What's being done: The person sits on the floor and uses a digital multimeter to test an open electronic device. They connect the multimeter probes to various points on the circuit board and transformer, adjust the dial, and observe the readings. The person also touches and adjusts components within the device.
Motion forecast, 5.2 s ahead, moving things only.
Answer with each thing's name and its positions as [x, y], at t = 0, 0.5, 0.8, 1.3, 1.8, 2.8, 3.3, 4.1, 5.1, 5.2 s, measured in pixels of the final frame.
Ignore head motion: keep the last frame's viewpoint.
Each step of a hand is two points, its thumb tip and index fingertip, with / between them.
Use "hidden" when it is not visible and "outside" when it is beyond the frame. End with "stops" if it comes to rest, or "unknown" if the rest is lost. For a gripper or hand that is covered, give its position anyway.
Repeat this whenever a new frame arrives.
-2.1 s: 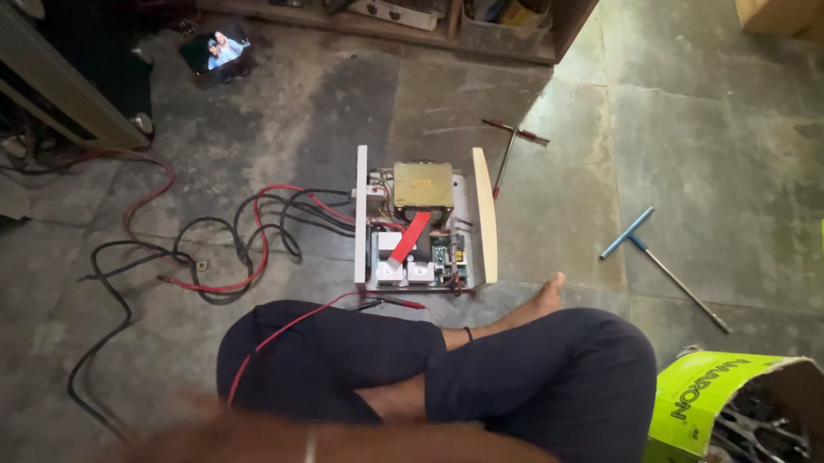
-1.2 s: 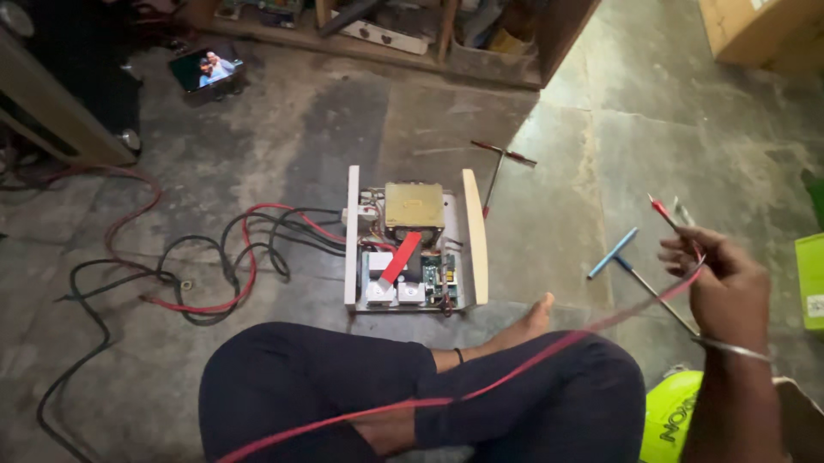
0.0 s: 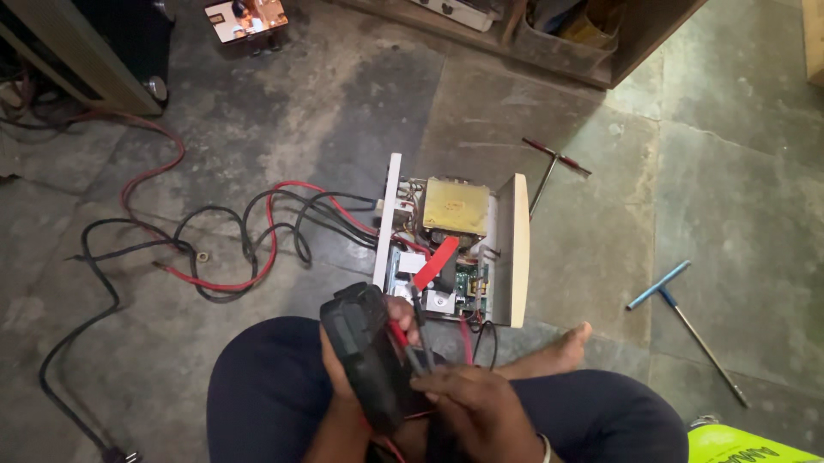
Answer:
black digital multimeter: [372, 356] [359, 361] [362, 354] [375, 366] [375, 361] [370, 357] [373, 361] [387, 365] [395, 375] [398, 376]
red test probe with lead: [404, 342] [405, 337] [418, 325] [397, 331] [392, 331] [381, 322] [387, 328] [405, 334] [422, 350] [425, 351]
black test probe with lead: [421, 324] [426, 318] [444, 310] [419, 324] [434, 312] [396, 351] [397, 359] [410, 371] [415, 369] [418, 371]
left hand: [324, 314]/[395, 308] [335, 328]/[393, 279] [343, 307]/[391, 273] [333, 312]/[387, 305] [325, 309]/[372, 307] [310, 302]/[356, 302] [317, 305]/[364, 306] [341, 306]/[386, 314] [363, 312]/[404, 327] [366, 312]/[407, 328]
right hand: [434, 398]/[421, 381] [450, 379]/[443, 363] [461, 373]/[456, 355] [436, 380]/[432, 363] [471, 351]/[459, 324] [452, 384]/[435, 362] [442, 394]/[427, 371] [428, 396]/[428, 370] [438, 398]/[436, 370] [435, 398]/[432, 369]

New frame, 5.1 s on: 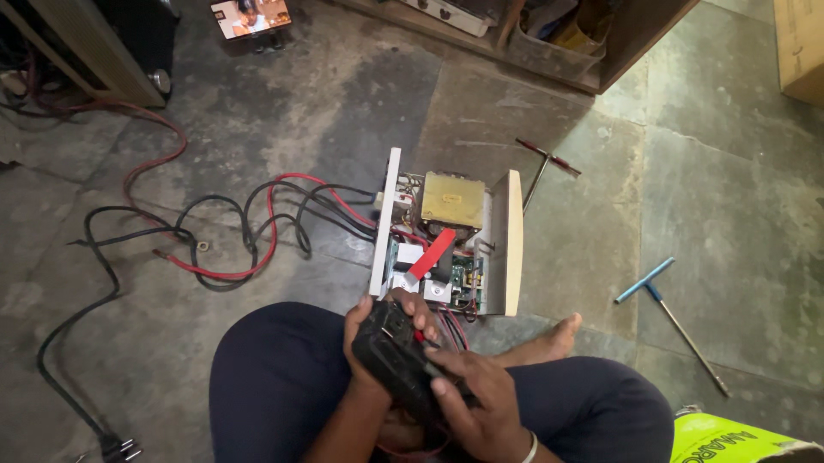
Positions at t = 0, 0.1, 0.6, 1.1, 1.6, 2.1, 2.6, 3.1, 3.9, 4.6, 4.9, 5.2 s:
black digital multimeter: [397, 359] [400, 360] [409, 361] [408, 359] [398, 358] [403, 354] [391, 352] [362, 351] [399, 371] [397, 374] [400, 374] [404, 373]
red test probe with lead: [421, 338] [424, 340] hidden hidden hidden hidden [409, 331] [383, 329] [424, 346] [431, 356] stops
black test probe with lead: [415, 356] [418, 358] [420, 339] [419, 341] [412, 334] [412, 326] [395, 337] [328, 346] [377, 337] hidden hidden hidden
left hand: [366, 298]/[406, 312] [369, 298]/[409, 314] [376, 305]/[417, 316] [371, 313]/[409, 317] [363, 310]/[405, 317] [369, 301]/[407, 312] [356, 297]/[394, 306] [319, 288]/[358, 303] [378, 291]/[409, 317] [395, 292]/[422, 326] [391, 295]/[422, 327] [384, 297]/[418, 323]
right hand: [439, 380]/[437, 353] [435, 381]/[434, 352] [435, 371]/[436, 343] [434, 372]/[435, 343] [427, 378]/[419, 336] [428, 373]/[425, 334] [420, 372]/[425, 357] [422, 383]/[425, 370] [437, 375]/[430, 359] [447, 385]/[434, 370] [444, 391]/[439, 372] [439, 383]/[444, 366]

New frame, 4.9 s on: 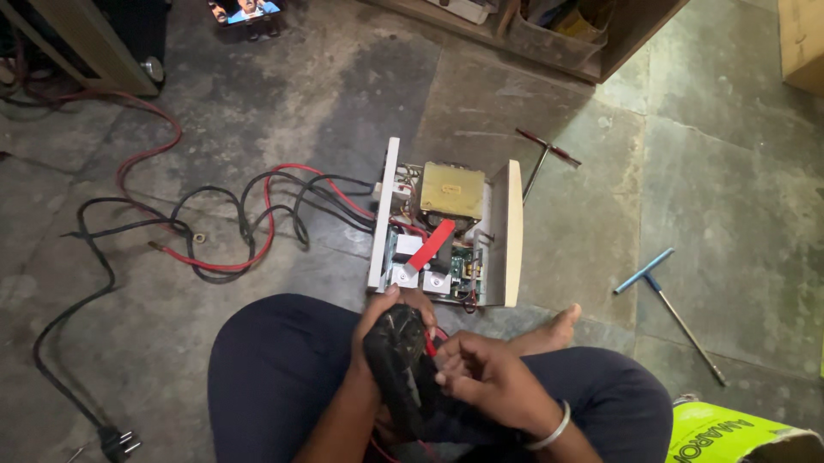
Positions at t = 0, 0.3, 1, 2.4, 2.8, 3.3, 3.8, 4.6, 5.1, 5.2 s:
black digital multimeter: [400, 367] [405, 365] [411, 364] [417, 372] [419, 365] [416, 372] [414, 370] [406, 330] [437, 343] [434, 346]
red test probe with lead: [431, 349] [431, 345] [443, 308] [425, 322] [421, 314] [415, 315] [404, 312] [365, 286] [399, 284] [400, 287]
left hand: [392, 287]/[423, 320] [385, 290]/[419, 316] [379, 292]/[421, 300] [388, 304]/[423, 312] [390, 306]/[419, 317] [388, 310]/[417, 322] [384, 307]/[409, 315] [345, 278]/[380, 284] [423, 336]/[428, 277] [431, 335]/[434, 285]
right hand: [445, 383]/[439, 364] [439, 376]/[444, 358] [454, 346]/[457, 325] [442, 354]/[446, 336] [443, 351]/[445, 335] [438, 352]/[439, 334] [436, 354]/[435, 333] [435, 359]/[437, 316] [452, 371]/[441, 336] [446, 374]/[439, 338]

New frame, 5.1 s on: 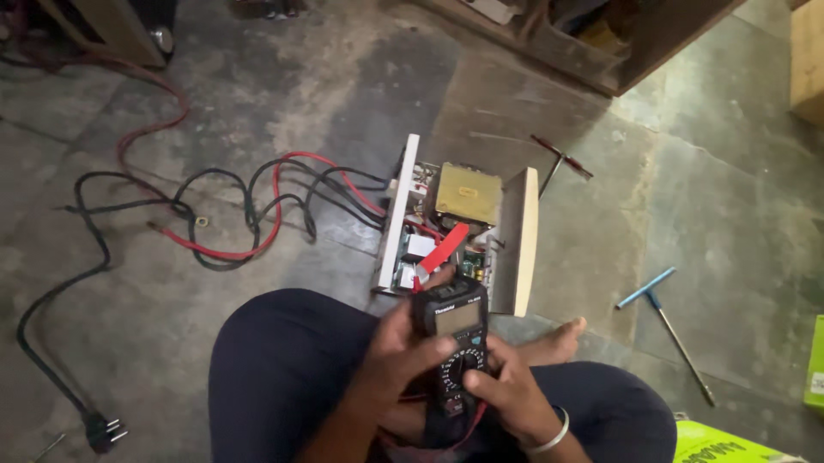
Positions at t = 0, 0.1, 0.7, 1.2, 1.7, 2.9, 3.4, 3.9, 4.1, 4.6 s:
black digital multimeter: [453, 347] [450, 350] [380, 307] [355, 292] [413, 294] [407, 361] [383, 327] [416, 311] [420, 309] [443, 306]
red test probe with lead: [417, 284] [417, 288] [328, 261] [292, 251] hidden [385, 299] hidden hidden hidden [372, 280]
black test probe with lead: hidden hidden [360, 235] [322, 218] hidden hidden hidden hidden hidden hidden
left hand: [446, 341]/[449, 280] [452, 340]/[453, 287] [335, 286]/[369, 240] [304, 284]/[336, 222] [364, 274]/[393, 246] [358, 310]/[402, 283] [322, 280]/[357, 258] [347, 274]/[393, 250] [341, 274]/[370, 238] [337, 282]/[380, 238]
right hand: [466, 376]/[454, 338] [460, 378]/[451, 341] [401, 412]/[404, 344] [441, 404]/[432, 384] [581, 384]/[547, 363] [450, 391]/[435, 348] [440, 386]/[434, 352] [477, 360]/[469, 362] [500, 349]/[472, 358] [490, 356]/[474, 360]

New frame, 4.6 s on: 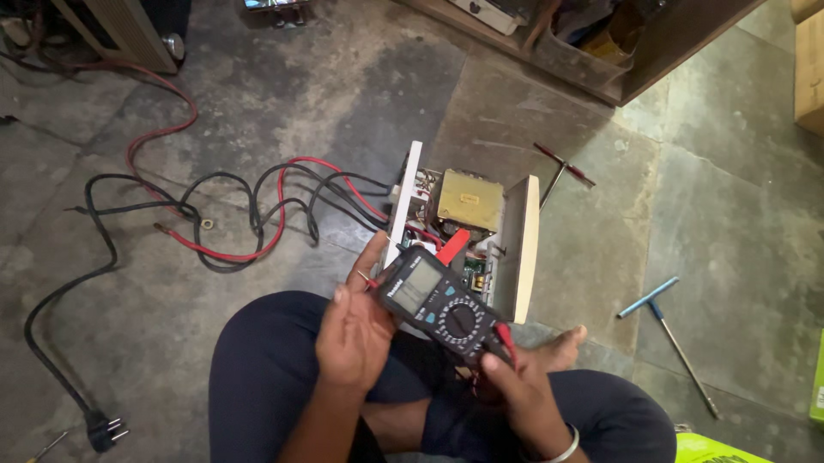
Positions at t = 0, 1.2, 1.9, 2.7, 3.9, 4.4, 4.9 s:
black digital multimeter: [444, 310] [453, 354] [447, 357] stops
red test probe with lead: [373, 283] [375, 359] [373, 365] stops
left hand: [339, 284]/[383, 242] [297, 316]/[395, 249] [284, 368]/[387, 252] [290, 368]/[393, 260] [297, 374]/[396, 269] [307, 373]/[401, 272] [311, 371]/[402, 273]
right hand: [490, 360]/[474, 365] [518, 385]/[523, 389] [511, 386]/[515, 391] [511, 387]/[515, 393] [512, 389]/[517, 394] [515, 389]/[524, 397] [516, 388]/[517, 392]

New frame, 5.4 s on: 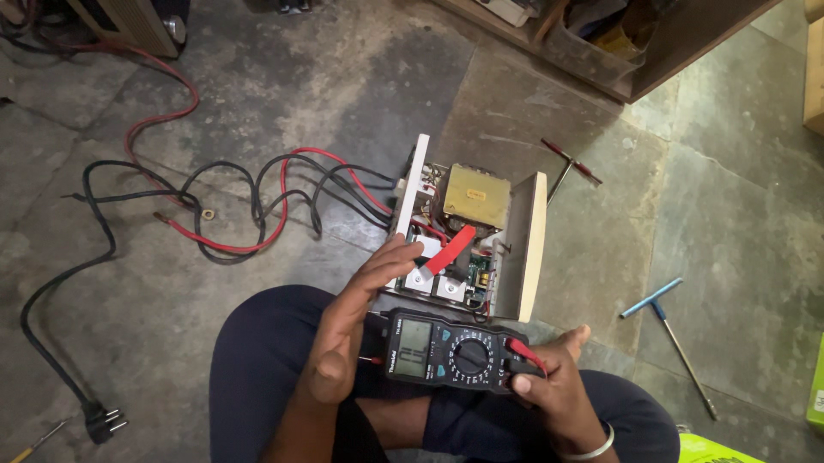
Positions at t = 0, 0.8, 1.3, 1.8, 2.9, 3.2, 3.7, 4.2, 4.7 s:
black digital multimeter: [453, 351] [442, 348] [442, 349] [442, 349] [412, 344] [416, 342] stops
red test probe with lead: [376, 360] [366, 357] [366, 358] [366, 359] [334, 346] stops
black test probe with lead: [384, 314] [377, 312] [377, 313] [377, 313] [351, 300] stops
left hand: [320, 359]/[410, 264] [311, 352]/[403, 258] [321, 355]/[411, 266] [325, 352]/[414, 266] [187, 290]/[257, 228] [196, 282]/[272, 223] [214, 273]/[280, 225] [224, 268]/[285, 225] [230, 265]/[292, 224]
right hand: [519, 380]/[524, 390] [508, 375]/[513, 389] [506, 375]/[510, 390] [506, 373]/[509, 391] [470, 374]/[460, 380] [474, 372]/[462, 380] stops

